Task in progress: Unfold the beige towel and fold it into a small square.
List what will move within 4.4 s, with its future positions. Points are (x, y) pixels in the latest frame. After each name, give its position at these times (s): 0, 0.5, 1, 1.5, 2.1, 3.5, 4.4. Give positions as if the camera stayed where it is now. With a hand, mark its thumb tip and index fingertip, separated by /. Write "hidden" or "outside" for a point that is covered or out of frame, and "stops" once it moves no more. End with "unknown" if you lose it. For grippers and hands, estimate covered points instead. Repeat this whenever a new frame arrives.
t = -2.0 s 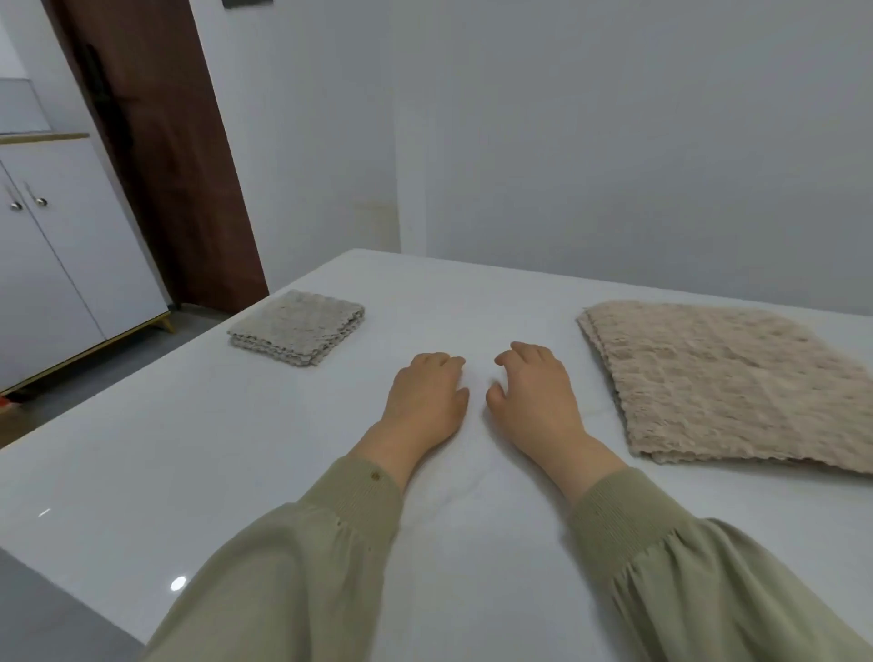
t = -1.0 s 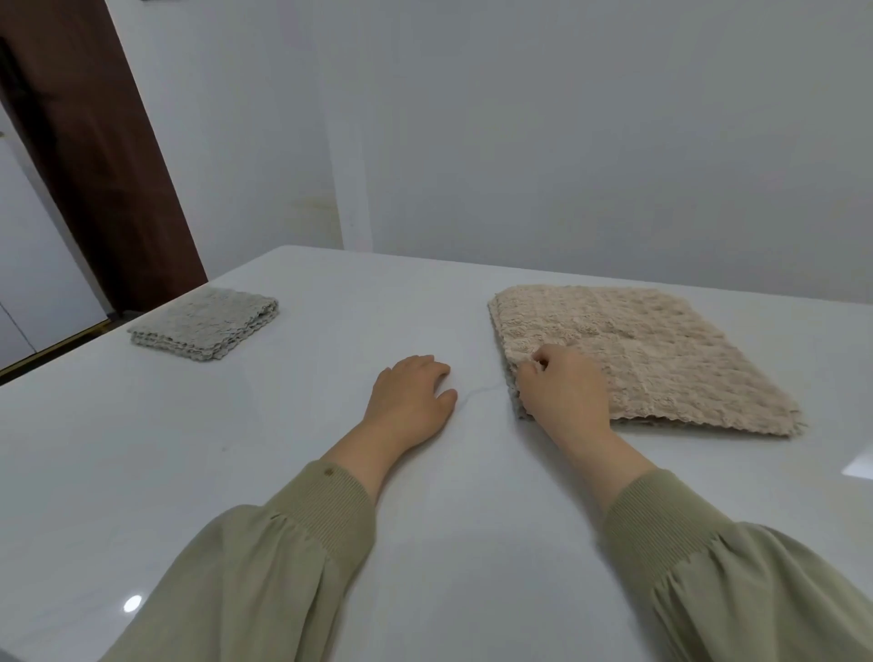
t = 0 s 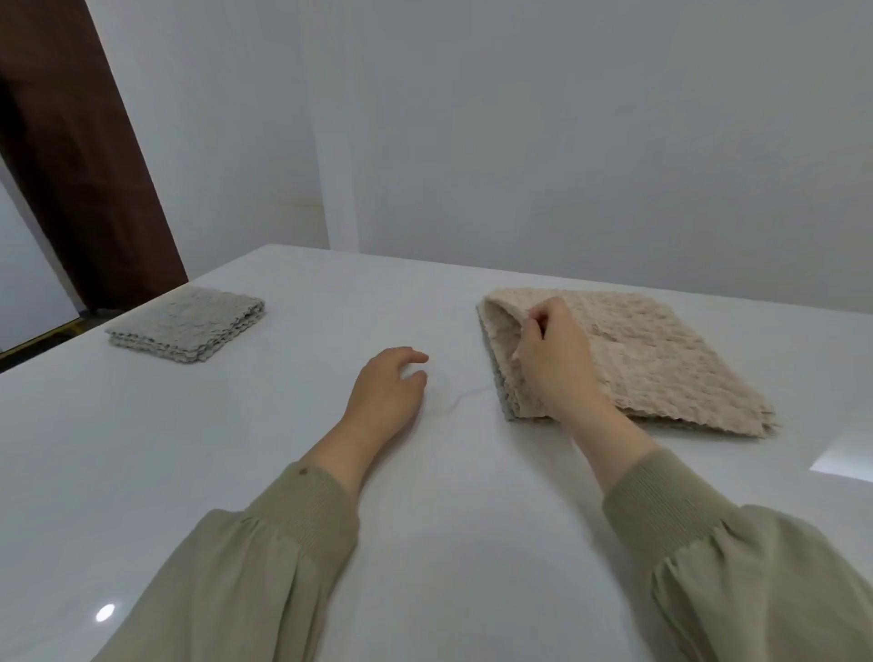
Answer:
beige towel: (621, 352) (451, 425) (368, 382) (410, 375) (450, 384) (447, 392) (441, 406)
stack of beige and gray towels: hidden (629, 356) (622, 359) (679, 350) stops
left hand: (415, 368)/(425, 353) (445, 384)/(436, 356) (423, 378)/(416, 347) (462, 375)/(451, 347) (458, 371)/(467, 351) (419, 426)/(417, 415) (335, 338)/(354, 331)
right hand: (534, 316)/(526, 325) (488, 373)/(496, 350) (476, 368)/(479, 344) (571, 354)/(581, 329) (501, 355)/(494, 342) (533, 406)/(540, 427) (499, 329)/(516, 340)

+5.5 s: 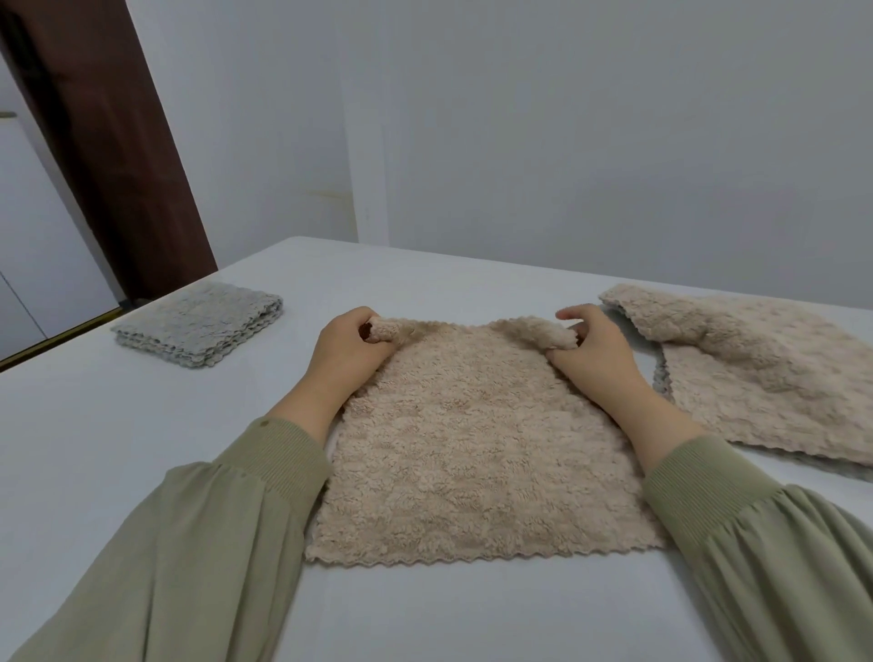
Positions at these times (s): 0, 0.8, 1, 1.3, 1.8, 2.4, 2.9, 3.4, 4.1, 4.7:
beige towel: (480, 430) (487, 421) (488, 357) (484, 382) (488, 383) (487, 369) stops
left hand: (393, 342)/(388, 339) (370, 303)/(384, 294) (379, 297)/(389, 276) (375, 327)/(386, 326) (372, 387)/(388, 375) (365, 373)/(385, 368) (371, 383)/(383, 379) (368, 389)/(383, 388) (380, 389)/(382, 389) (488, 413)/(487, 422)
right hand: (551, 348)/(555, 314) (578, 320)/(565, 328) (590, 283)/(580, 268) (611, 330)/(588, 318) (620, 393)/(592, 384) (622, 378)/(598, 366) (627, 376)/(604, 368) (635, 380)/(606, 371) (615, 396)/(606, 389) (550, 412)/(542, 414)

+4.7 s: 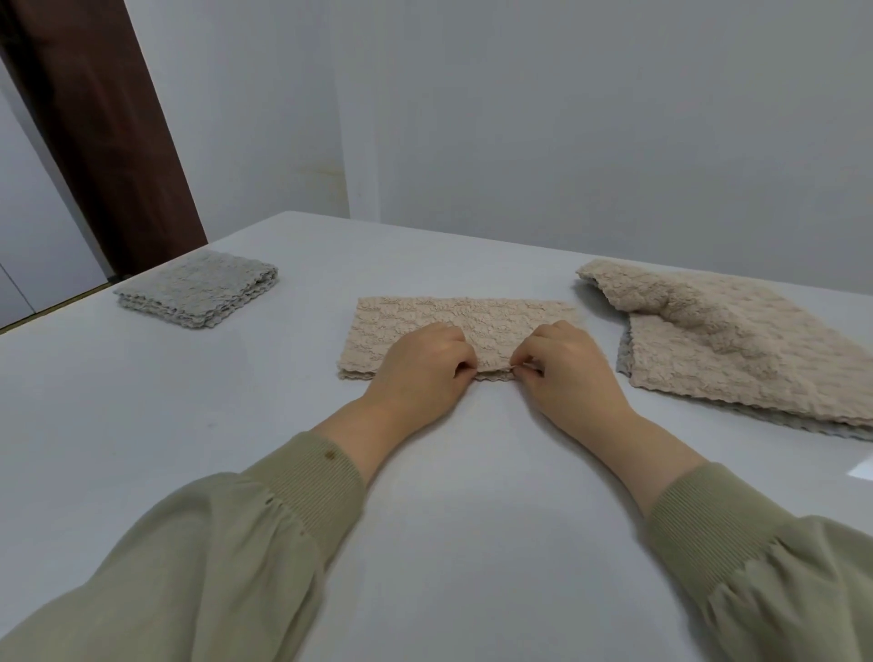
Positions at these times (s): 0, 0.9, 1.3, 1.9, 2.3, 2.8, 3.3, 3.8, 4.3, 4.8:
left hand: (467, 370)/(466, 379) (453, 333)/(455, 325) (447, 350)/(424, 312) (447, 349)/(420, 312) (448, 331)/(441, 303) (449, 345)/(433, 311) (448, 346)/(434, 312) (465, 315)/(465, 290) (388, 319)/(381, 296) (370, 378)/(385, 367)
right hand: (523, 371)/(516, 372) (613, 338)/(613, 364) (592, 337)/(602, 351) (589, 356)/(607, 360) (540, 349)/(535, 358) (484, 331)/(481, 311) (471, 322)/(472, 299) (486, 329)/(489, 303) (518, 335)/(534, 309) (537, 357)/(537, 368)

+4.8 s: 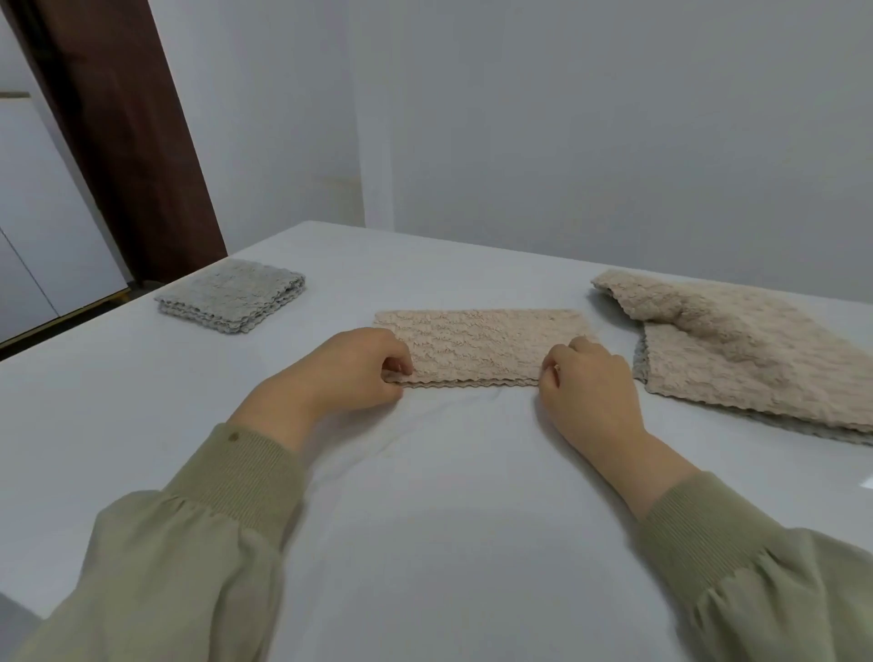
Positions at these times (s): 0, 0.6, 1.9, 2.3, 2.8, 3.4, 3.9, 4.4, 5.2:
beige towel: (484, 348) (472, 348) (512, 397) (512, 399) (514, 400) (517, 398) (519, 400) (522, 398) (523, 392)
left hand: (399, 382)/(412, 371) (455, 406)/(465, 407) (458, 316)/(445, 307) (469, 329)/(451, 299) (470, 326)/(452, 300) (480, 334)/(459, 303) (486, 342)/(466, 307) (489, 342)/(466, 306) (493, 341)/(489, 301)
right hand: (557, 364)/(556, 374) (551, 362)/(542, 348) (540, 311)/(547, 331) (535, 321)/(534, 332) (539, 321)/(538, 334) (550, 323)/(548, 335) (548, 313)/(548, 335) (552, 317)/(549, 326) (579, 315)/(573, 288)

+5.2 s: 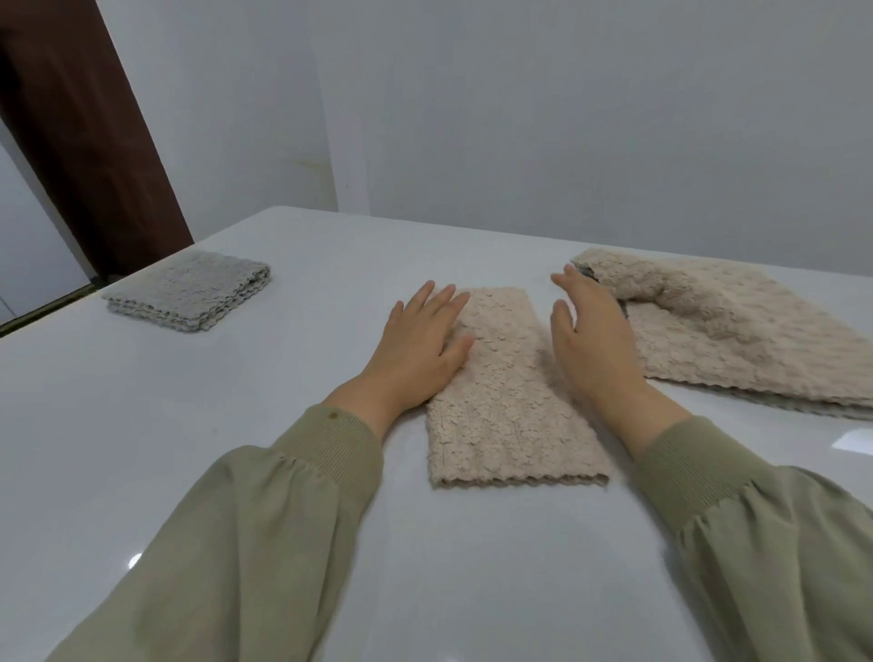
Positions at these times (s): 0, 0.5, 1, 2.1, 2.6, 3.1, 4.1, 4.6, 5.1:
beige towel: (503, 381) (496, 382) (496, 390) (494, 393) (500, 392) (498, 330) (501, 356) stops
left hand: (470, 329)/(465, 286) (451, 375)/(444, 339) (423, 288)/(421, 274) (442, 268)/(431, 277) (446, 295)/(445, 284) (437, 267)/(446, 252) (461, 374)/(459, 345) (459, 334)/(458, 346) (489, 378)/(495, 331)
right hand: (559, 297)/(552, 269) (556, 366)/(554, 339) (535, 294)/(532, 289) (513, 286)/(516, 275) (526, 293)/(519, 294) (546, 267)/(531, 247) (565, 362)/(550, 356) (562, 375)/(548, 374) (557, 393)/(552, 373)

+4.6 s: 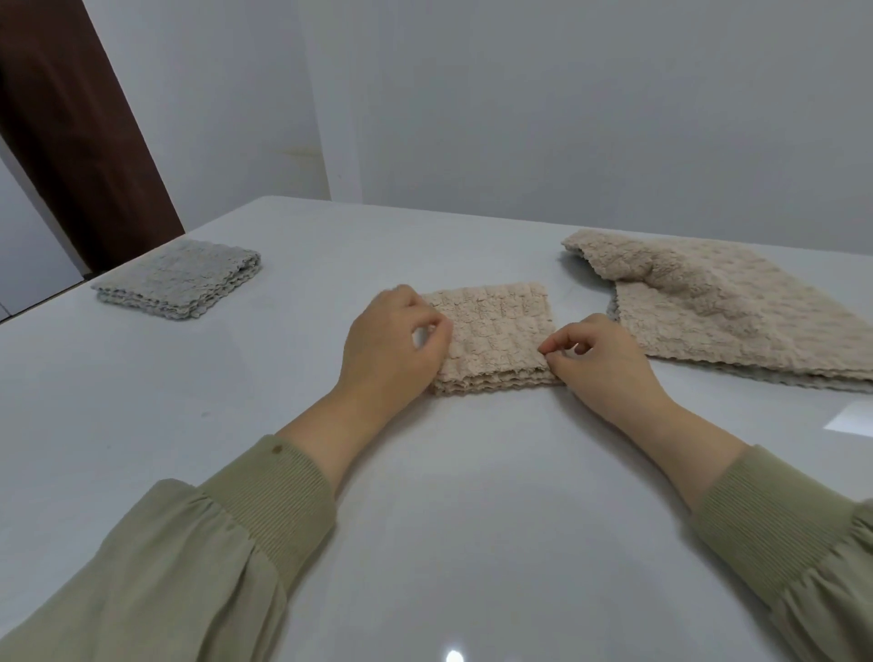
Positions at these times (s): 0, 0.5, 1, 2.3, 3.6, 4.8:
beige towel: (488, 337) (489, 336) (490, 337) (479, 343) (487, 343) (443, 277)
left hand: (447, 314)/(447, 326) (478, 358)/(485, 312) (478, 360)/(485, 314) (419, 292)/(423, 284) (469, 332)/(464, 301) (384, 291)/(393, 285)
right hand: (550, 353)/(537, 353) (546, 371)/(540, 351) (554, 359)/(546, 357) (481, 312)/(476, 289) (513, 324)/(513, 298) (484, 307)/(478, 307)

